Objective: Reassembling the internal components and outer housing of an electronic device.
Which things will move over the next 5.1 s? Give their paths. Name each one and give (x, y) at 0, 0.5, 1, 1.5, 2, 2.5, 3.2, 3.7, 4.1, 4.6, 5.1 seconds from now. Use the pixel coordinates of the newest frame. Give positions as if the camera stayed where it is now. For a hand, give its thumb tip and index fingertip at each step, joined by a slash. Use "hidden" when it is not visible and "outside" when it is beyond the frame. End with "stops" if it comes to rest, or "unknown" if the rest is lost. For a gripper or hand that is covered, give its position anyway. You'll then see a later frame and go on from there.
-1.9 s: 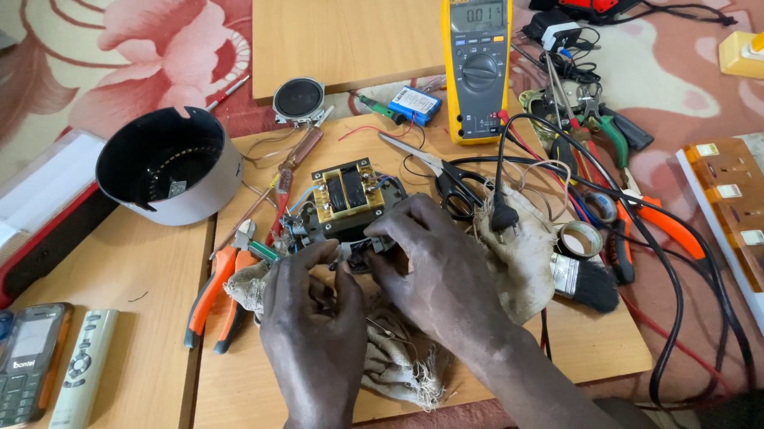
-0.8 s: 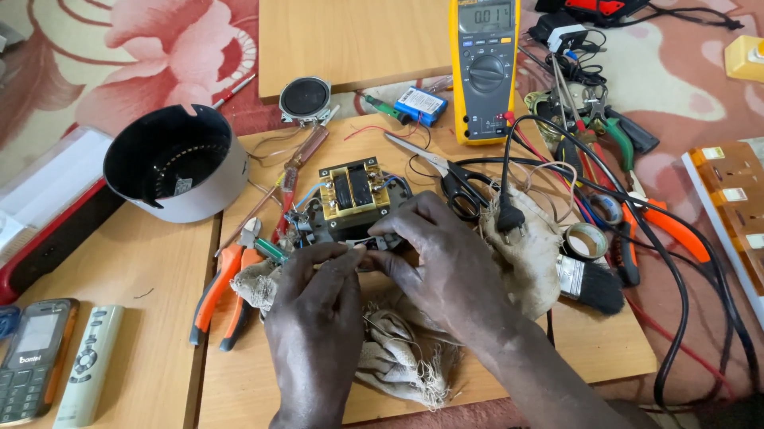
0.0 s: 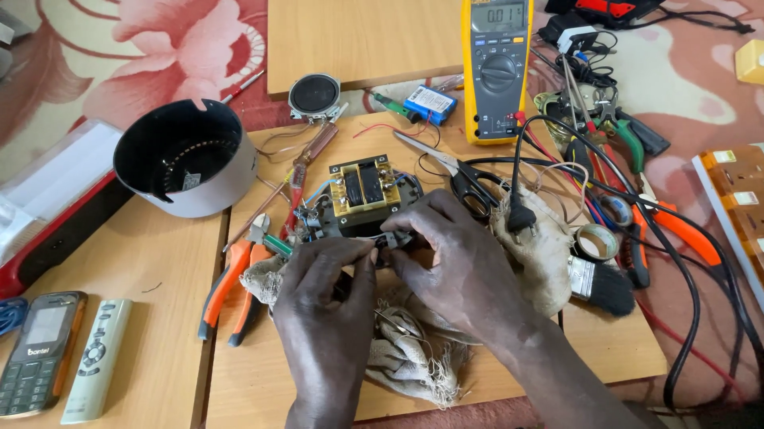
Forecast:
transformer assembly on round gray base: (364, 204) (364, 204) (362, 204) (366, 201) (367, 201) (378, 192) stops
left hand: (372, 264)/(369, 249) (366, 269)/(380, 247) (371, 267)/(364, 241) (368, 272)/(360, 226) (370, 269)/(350, 233) (324, 254)/(309, 237) (342, 246)/(337, 222) (356, 232)/(340, 218) (336, 217)/(334, 223) (355, 238)/(350, 226) (363, 233)/(355, 223)
right hand: (399, 261)/(393, 233) (400, 255)/(390, 233) (396, 261)/(385, 248) (394, 258)/(396, 248) (389, 253)/(391, 234) (435, 209)/(418, 196) (417, 232)/(424, 192) (425, 213)/(440, 194) (398, 242)/(410, 199) (399, 247)/(394, 230) (393, 264)/(381, 225)

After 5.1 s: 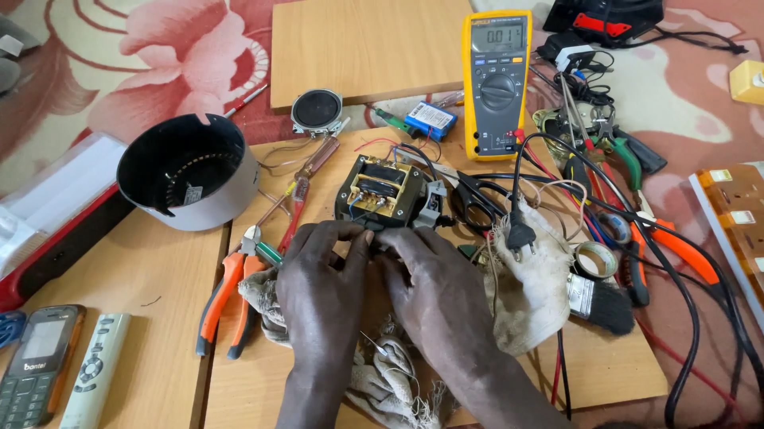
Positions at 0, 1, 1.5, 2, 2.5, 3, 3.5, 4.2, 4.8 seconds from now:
left hand: (365, 244)/(357, 234) (351, 250)/(348, 237) (355, 252)/(353, 237) (353, 249)/(346, 241) (388, 260)/(395, 243) (384, 264)/(399, 241) (374, 268)/(392, 243) (383, 249)/(382, 236) (391, 254)/(393, 245)
right hand: (395, 275)/(383, 236) (396, 273)/(387, 237) (392, 274)/(390, 239) (402, 261)/(407, 244) (414, 284)/(416, 247) (430, 278)/(420, 257) (427, 268)/(418, 247) (422, 267)/(412, 242) (409, 260)/(410, 233)

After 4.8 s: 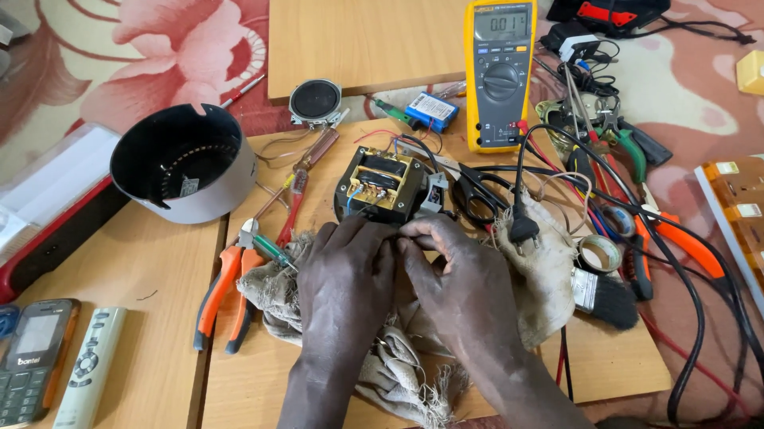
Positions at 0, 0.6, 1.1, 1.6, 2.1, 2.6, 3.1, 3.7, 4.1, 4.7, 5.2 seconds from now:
left hand: (389, 250)/(391, 241) (389, 241)/(383, 238) (393, 242)/(387, 234) (393, 259)/(389, 250) (381, 252)/(380, 248) (374, 248)/(355, 228) (357, 239)/(342, 220) (355, 244)/(344, 218) (355, 241)/(344, 215) stops
right hand: (407, 255)/(408, 228) (416, 279)/(408, 240) (417, 271)/(412, 239) (414, 279)/(403, 235) (415, 276)/(408, 249) (416, 278)/(399, 240) (401, 271)/(392, 241) (393, 274)/(397, 231) (392, 269)/(393, 235) (391, 275)/(390, 221) (392, 275)/(395, 236)

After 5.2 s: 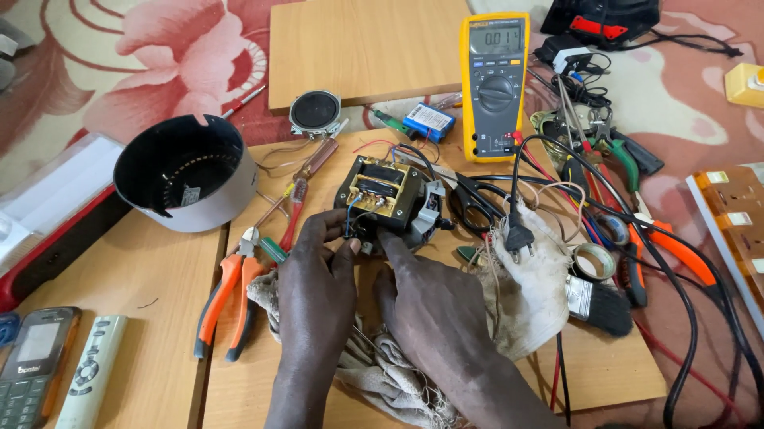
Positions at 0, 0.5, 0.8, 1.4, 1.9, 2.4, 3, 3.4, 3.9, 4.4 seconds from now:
transformer assembly on round gray base: (382, 200) (384, 200) (386, 200) (384, 199) (385, 200) (385, 198) (389, 203) (394, 201) (404, 212) (400, 214)
left hand: (351, 252)/(344, 216) (355, 251)/(346, 218) (355, 251)/(345, 219) (353, 250)/(349, 219) (358, 249)/(349, 225) (356, 248)/(348, 226) (360, 248)/(355, 229) (374, 249)/(375, 232) (370, 269)/(382, 252) (329, 247)/(329, 235)
right hand: (389, 280)/(392, 241) (383, 271)/(392, 240) (388, 274)/(391, 237) (383, 272)/(390, 234) (400, 275)/(394, 226) (394, 263)/(400, 232) (389, 268)/(400, 235) (412, 246)/(402, 234) (420, 243)/(444, 197) (374, 244)/(437, 188)

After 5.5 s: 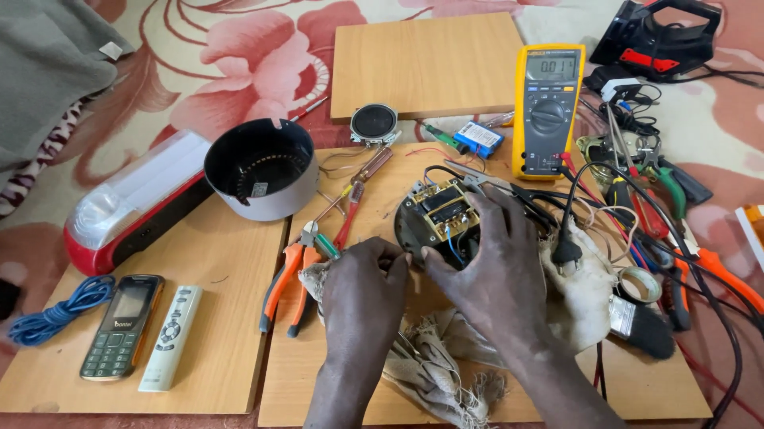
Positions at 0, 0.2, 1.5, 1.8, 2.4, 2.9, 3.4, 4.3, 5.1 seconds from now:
green-handled screwdriver: (332, 251) (332, 251) (332, 251) (332, 251) (365, 290) (382, 294) (503, 177) (509, 176) (509, 176)
red-handled screwdriver: (352, 207) (352, 207) (352, 207) (352, 207) (352, 207) (352, 207) (355, 222) (326, 187) (390, 229)
frayed beige cloth rag: (424, 361) (424, 361) (424, 361) (397, 368) (402, 375) (436, 365) (452, 363) stops
left hand: (400, 264)/(397, 264) (400, 263)/(397, 262) (385, 251)/(384, 247) (348, 245)/(332, 223) (331, 232)/(329, 229) (330, 233)/(333, 236) (347, 248)/(336, 248) (311, 229)/(315, 190) (370, 259)/(377, 239)
right hand: (434, 259)/(474, 195) (419, 254)/(472, 194) (505, 215)/(513, 203) (393, 331)/(382, 313) (398, 339)/(402, 326) (450, 343)/(449, 347) (536, 236)/(528, 223) (443, 256)/(455, 180) (444, 250)/(455, 179)

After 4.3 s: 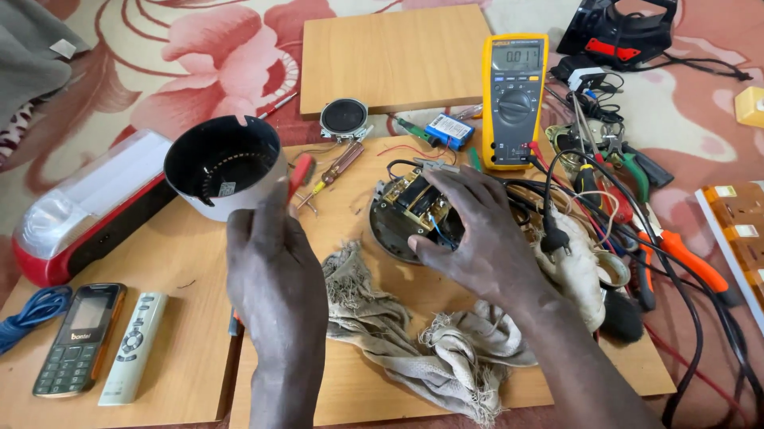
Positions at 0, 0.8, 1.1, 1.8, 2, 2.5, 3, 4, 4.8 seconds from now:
red-handled screwdriver: (295, 182) (363, 223) (365, 253) (360, 240) (362, 243) (372, 269) (357, 214) (366, 207) (374, 239)
left hand: (281, 225)/(284, 185) (345, 255)/(351, 234) (345, 268)/(361, 257) (336, 262)/(350, 249) (337, 268)/(349, 254) (347, 280)/(357, 278) (338, 239)/(345, 220) (361, 235)/(359, 221) (350, 260)/(353, 251)
right hand: (417, 250)/(427, 173) (418, 243)/(427, 172) (417, 244)/(426, 172) (390, 237)/(425, 168) stops

